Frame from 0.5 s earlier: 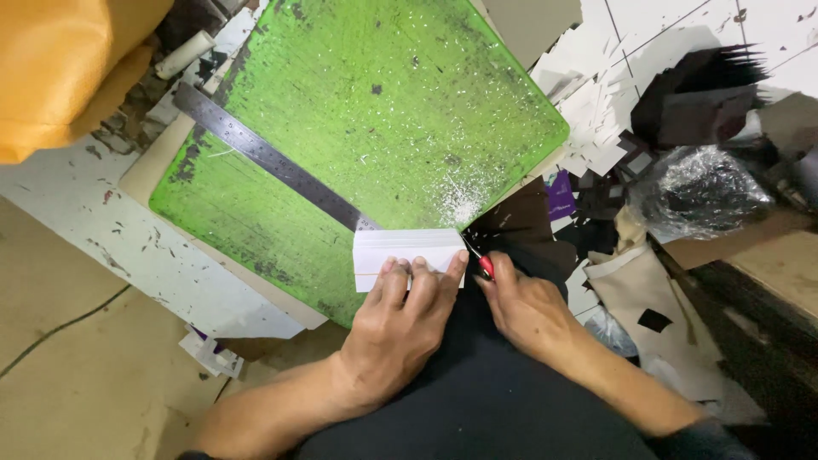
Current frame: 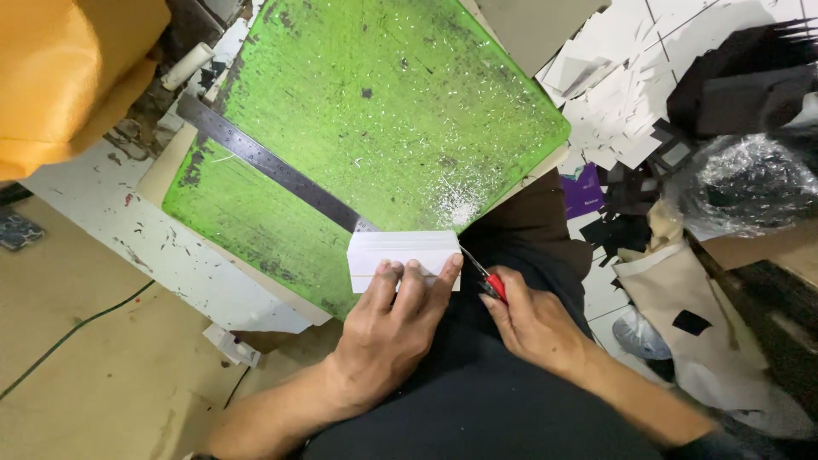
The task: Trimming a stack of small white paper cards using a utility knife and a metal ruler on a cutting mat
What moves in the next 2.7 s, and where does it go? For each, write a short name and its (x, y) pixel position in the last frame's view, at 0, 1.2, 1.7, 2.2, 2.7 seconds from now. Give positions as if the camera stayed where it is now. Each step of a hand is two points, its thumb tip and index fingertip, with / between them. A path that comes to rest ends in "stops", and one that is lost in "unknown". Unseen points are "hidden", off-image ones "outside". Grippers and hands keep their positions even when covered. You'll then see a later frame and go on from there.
red-handled utility knife: (493, 282) (487, 265) (510, 269) (503, 278) (508, 264)
right hand: (488, 305)/(490, 273) (485, 284)/(489, 257) (507, 293)/(508, 260) (502, 296)/(498, 265) (506, 286)/(504, 257)

